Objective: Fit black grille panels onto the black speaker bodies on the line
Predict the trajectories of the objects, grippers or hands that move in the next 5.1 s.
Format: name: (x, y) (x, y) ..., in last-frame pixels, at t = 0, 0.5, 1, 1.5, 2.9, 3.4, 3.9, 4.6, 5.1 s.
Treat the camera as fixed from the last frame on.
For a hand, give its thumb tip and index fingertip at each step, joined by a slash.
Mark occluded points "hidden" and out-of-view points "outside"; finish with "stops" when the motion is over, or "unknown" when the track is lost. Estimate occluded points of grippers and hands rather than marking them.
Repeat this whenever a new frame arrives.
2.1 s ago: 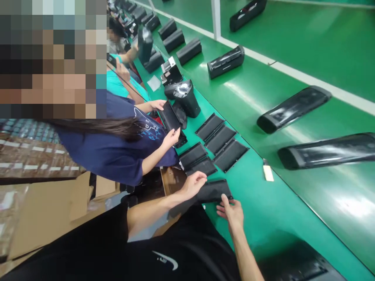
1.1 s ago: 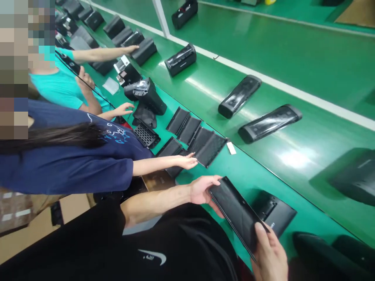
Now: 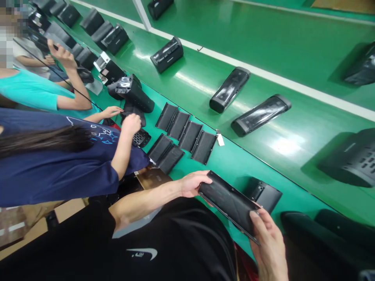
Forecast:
black curved grille panel: (230, 204) (230, 204) (231, 208) (232, 209) (228, 200) (227, 199) (222, 203) (233, 217) (230, 214)
black mesh fabric sheet: (230, 204) (230, 204) (231, 208) (232, 209) (228, 200) (227, 199) (223, 203) (235, 213) (232, 212)
left hand: (213, 183)/(214, 180) (212, 187)/(215, 181) (208, 190)/(219, 183) (211, 201)/(225, 182) (213, 178)/(219, 177) (212, 182)/(219, 177) (204, 175)/(214, 180) (212, 189)/(224, 193) (213, 183)/(223, 191)
right hand: (251, 209)/(253, 208) (251, 211)/(253, 209) (249, 213)/(252, 211) (253, 219)/(260, 213) (248, 205)/(248, 205) (246, 206)/(249, 207) (243, 215)/(246, 218) (282, 244)/(277, 229) (253, 219)/(255, 215)

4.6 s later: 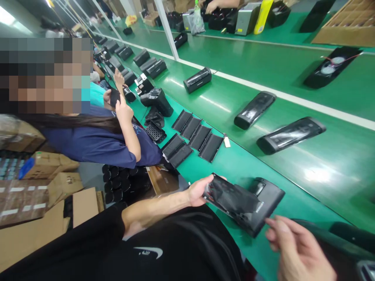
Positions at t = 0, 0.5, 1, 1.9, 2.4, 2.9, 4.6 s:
black curved grille panel: (230, 201) (229, 200) (225, 192) (226, 190) (228, 192) stops
black mesh fabric sheet: (233, 198) (231, 198) (242, 201) (240, 198) (230, 191) (226, 195) (226, 194)
left hand: (214, 175)/(224, 181) (215, 171)/(224, 179) (210, 165)/(218, 174) (217, 167)/(223, 174) (218, 179)/(220, 176) (213, 178)/(219, 174) (207, 179)/(218, 172)
right hand: (271, 217)/(272, 214) (250, 204)/(255, 208) (260, 213)/(263, 220) (239, 192)/(243, 201) (253, 204)/(258, 208) unknown

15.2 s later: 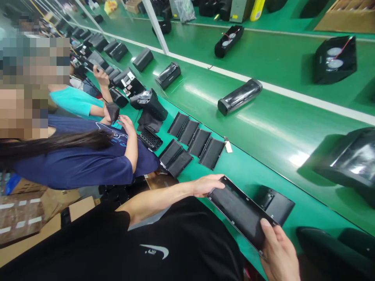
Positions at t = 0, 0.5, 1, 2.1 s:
left hand: (227, 190)/(229, 185) (223, 202)/(229, 187) (222, 203)/(231, 186) (224, 207)/(228, 175)

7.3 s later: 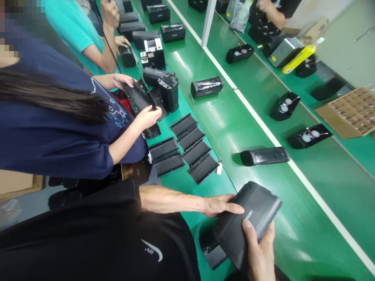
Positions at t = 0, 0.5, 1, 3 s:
black curved grille panel: (223, 226) (226, 209) (204, 259) (205, 261)
black speaker body with white logo: (247, 222) (245, 212) (217, 256) (211, 260)
left hand: (243, 210)/(252, 207) (239, 206)/(236, 188) (207, 226)/(218, 208) (213, 224)/(208, 213)

